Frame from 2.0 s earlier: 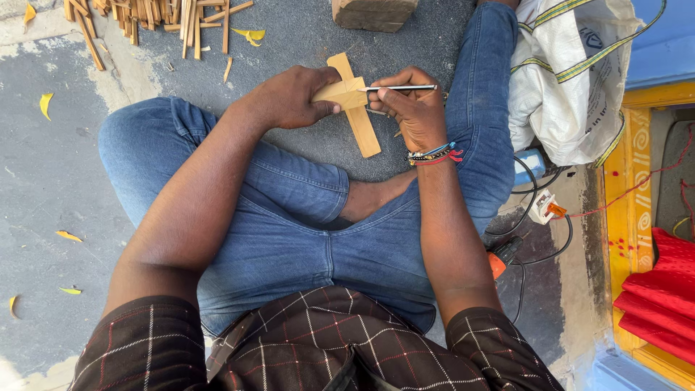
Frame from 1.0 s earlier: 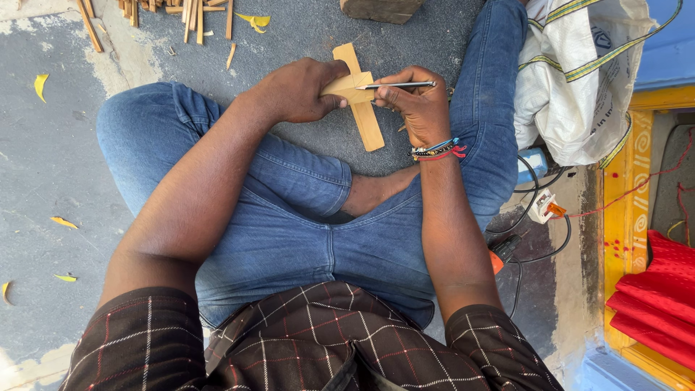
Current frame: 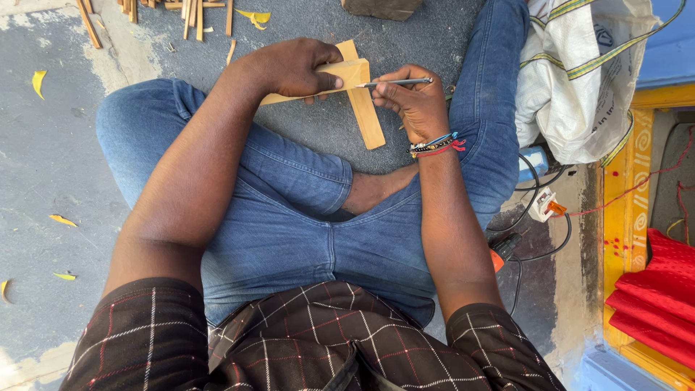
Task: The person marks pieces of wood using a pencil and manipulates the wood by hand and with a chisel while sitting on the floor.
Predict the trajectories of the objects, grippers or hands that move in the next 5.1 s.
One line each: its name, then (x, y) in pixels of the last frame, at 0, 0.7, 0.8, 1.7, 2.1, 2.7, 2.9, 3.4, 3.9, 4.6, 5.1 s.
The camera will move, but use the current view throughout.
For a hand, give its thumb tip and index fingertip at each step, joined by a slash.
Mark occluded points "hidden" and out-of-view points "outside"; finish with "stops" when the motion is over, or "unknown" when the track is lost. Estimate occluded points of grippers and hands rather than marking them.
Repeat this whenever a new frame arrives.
thick light wooden block: (317, 83) (319, 84) (319, 85) (318, 83) (324, 90) (331, 94) (331, 91) (331, 91) (330, 90) (330, 91) (324, 82)
left hand: (340, 86)/(337, 70) (341, 86)/(335, 70) (341, 86)/(336, 72) (338, 82)/(335, 66) (341, 98)/(338, 71) (343, 105)/(340, 79) (344, 102)/(341, 73) (345, 103)/(340, 73) (344, 101)/(341, 72) (343, 101)/(340, 74) (343, 88)/(340, 61)

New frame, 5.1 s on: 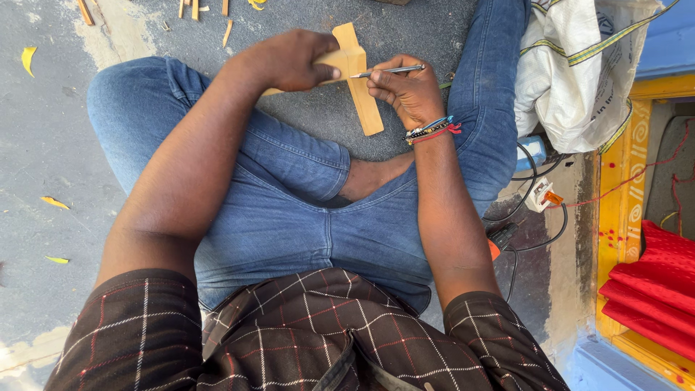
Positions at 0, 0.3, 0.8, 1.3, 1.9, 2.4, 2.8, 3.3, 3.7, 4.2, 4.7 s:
thick light wooden block: (319, 70) (320, 67) (328, 73) (330, 76) (321, 63) (329, 76) (328, 77) (329, 53) (340, 38) (351, 80) (311, 48)
light wooden block with angled end: (358, 81) (358, 81) (358, 81) (358, 81) (358, 81) (358, 81) (358, 81) (358, 81) (358, 81) (358, 81) (343, 71)
dark pencil: (388, 72) (384, 77) (394, 65) (392, 66) (386, 74) (393, 66) (390, 67) (384, 83) (406, 57) (409, 57) (369, 60)
left hand: (339, 76)/(336, 48) (339, 73)/(333, 47) (341, 84)/(338, 57) (341, 88)/(336, 60) (333, 70)/(329, 44) (339, 88)/(339, 59) (338, 90)/(340, 59) (335, 69)/(333, 39) (344, 53)/(346, 33) (338, 25)/(363, 38) outside/(316, 8)
right hand: (375, 71)/(376, 69) (372, 80)/(374, 77) (382, 66)/(384, 64) (382, 66)/(382, 63) (374, 75)/(377, 73) (382, 66)/(383, 64) (380, 67)/(380, 65) (371, 83)/(373, 81) (396, 56)/(398, 55) (396, 47)/(400, 46) (347, 51)/(352, 41)

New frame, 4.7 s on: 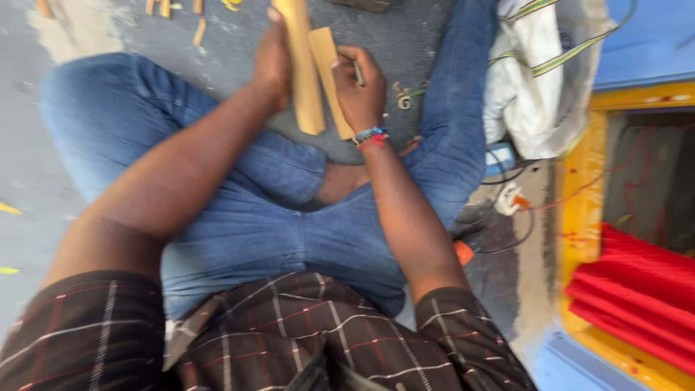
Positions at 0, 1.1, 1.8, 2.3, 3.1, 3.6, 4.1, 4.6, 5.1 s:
thick light wooden block: (301, 60) (327, 66) (326, 64) (268, 54) (282, 61) (287, 65) (289, 68) (264, 60) (246, 30)
light wooden block with angled end: (331, 83) (306, 89) (322, 91) (316, 100) (325, 96) (325, 94) (329, 96) (332, 95) (316, 82)
dark pencil: (357, 72) (351, 62) (353, 68) (327, 79) (315, 92) (313, 88) (312, 90) (323, 85) (326, 88)
left hand: (272, 13)/(306, 21) (320, 63)/(275, 43) (302, 64)/(277, 43) (279, 49)/(275, 46) (278, 60)/(277, 50) (281, 59)/(277, 50) (282, 59)/(278, 50) (261, 53)/(248, 42) (297, 82)/(294, 58)
right hand: (335, 63)/(341, 53) (326, 61)/(338, 43) (327, 61)/(332, 44) (307, 78)/(314, 52) (305, 95)/(301, 63) (305, 97)/(303, 64) (307, 97)/(304, 66) (306, 84)/(313, 61) (306, 90)/(316, 68)

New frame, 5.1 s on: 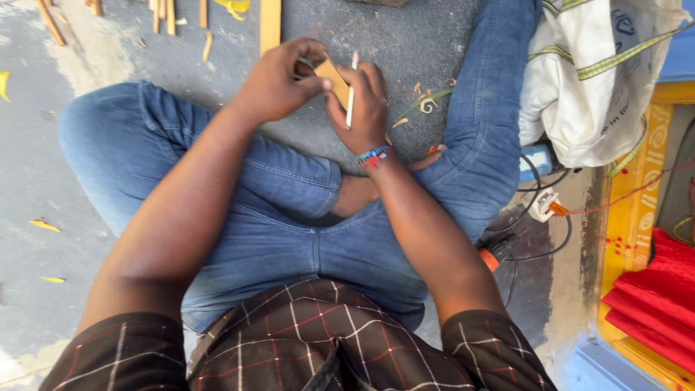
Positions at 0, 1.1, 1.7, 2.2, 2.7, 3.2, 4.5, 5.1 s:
thick light wooden block: (270, 22) (270, 22) (270, 22) (270, 22) (270, 22) (270, 22) (270, 22) (259, 58)
light wooden block with angled end: (341, 89) (349, 106) (374, 109) (347, 118) (346, 122) (343, 124) (346, 121) (343, 108)
dark pencil: (352, 90) (405, 107) (430, 105) (369, 83) (366, 85) (363, 86) (367, 77) (348, 104)
left hand: (320, 80)/(317, 53) (346, 137)/(350, 89) (375, 87)/(367, 53) (337, 82)/(335, 71) (329, 83)/(327, 76) (327, 84)/(325, 77) (327, 85)/(328, 70) (286, 74)/(250, 34)
right hand: (329, 91)/(341, 69) (378, 119)/(378, 104) (403, 77)/(409, 78) (346, 71)/(346, 72) (342, 74)/(344, 78) (339, 77)/(340, 78) (349, 63)/(348, 62) (328, 105)/(339, 93)

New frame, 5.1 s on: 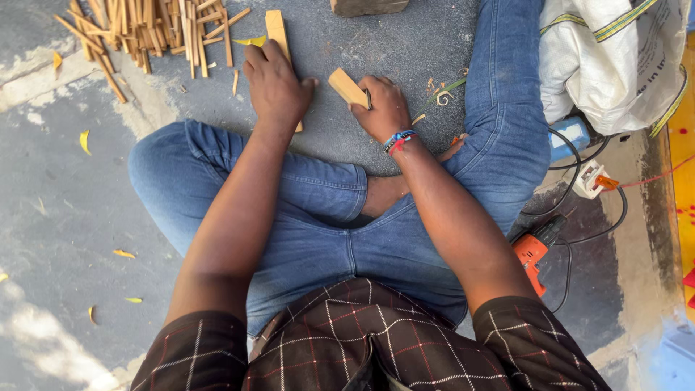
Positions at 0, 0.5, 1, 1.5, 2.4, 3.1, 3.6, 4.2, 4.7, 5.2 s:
thick light wooden block: (283, 71) (304, 69) (313, 71) (310, 72) (314, 74) (314, 72) (312, 71) (313, 68) (302, 65) (313, 61)
dark pencil: (368, 98) (353, 97) (353, 97) (353, 98) (353, 98) (360, 91) (358, 72) (346, 75) (349, 89) (366, 85)
left hand: (311, 83)/(277, 56) (314, 76)/(292, 61) (320, 71)/(317, 67) (315, 67)/(316, 69) (318, 66)/(320, 66) (319, 67)/(316, 65) (319, 65)/(316, 66) (319, 62)/(315, 63) (306, 57)/(303, 59) (316, 57)/(315, 59)
right hand: (350, 102)/(358, 90) (339, 100)/(344, 83) (340, 97)/(344, 77) (338, 99)/(344, 78) (340, 99)/(346, 80) (349, 79)/(350, 66) (351, 64)/(354, 63) (340, 71)/(342, 67) (334, 85)/(338, 85) (348, 74)/(347, 72)

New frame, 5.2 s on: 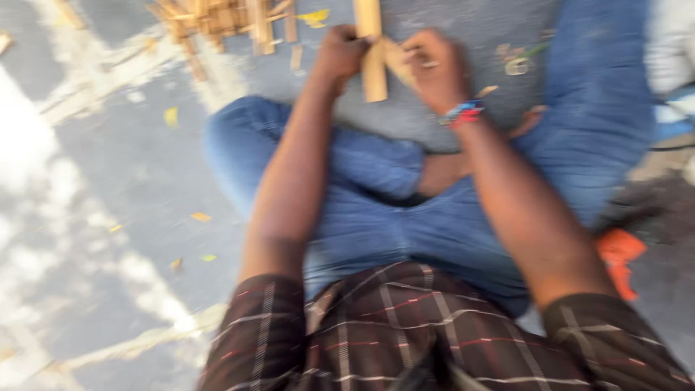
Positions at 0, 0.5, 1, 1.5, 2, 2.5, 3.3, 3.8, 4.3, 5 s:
thick light wooden block: (370, 43) (365, 41) (356, 33) (358, 27) (356, 38) (355, 38) (354, 32) (360, 38) (373, 27) (369, 23)
light wooden block with angled end: (415, 76) (419, 75) (415, 57) (418, 53) (417, 51) (418, 50) (403, 52) (408, 53) (425, 57) (432, 51)
dark pencil: (424, 62) (425, 63) (425, 43) (428, 39) (430, 34) (429, 30) (420, 16) (426, 19) (437, 18) (452, 18)
left hand: (373, 38)/(373, 40) (369, 29)/(351, 30) (368, 35)/(344, 34) (371, 33)/(342, 27) (368, 36)/(340, 30) (369, 38)/(339, 31) (370, 34)/(338, 24) (378, 43)/(344, 24) (391, 39)/(356, 15) (389, 47)/(354, 17)
right hand: (406, 51)/(405, 49) (412, 76)/(412, 55) (415, 59)/(415, 38) (406, 61)/(414, 32) (412, 52)/(419, 27) (414, 50)/(419, 28) (397, 67)/(408, 38) (402, 64)/(417, 39) (416, 64)/(429, 46) (417, 56)/(439, 45)

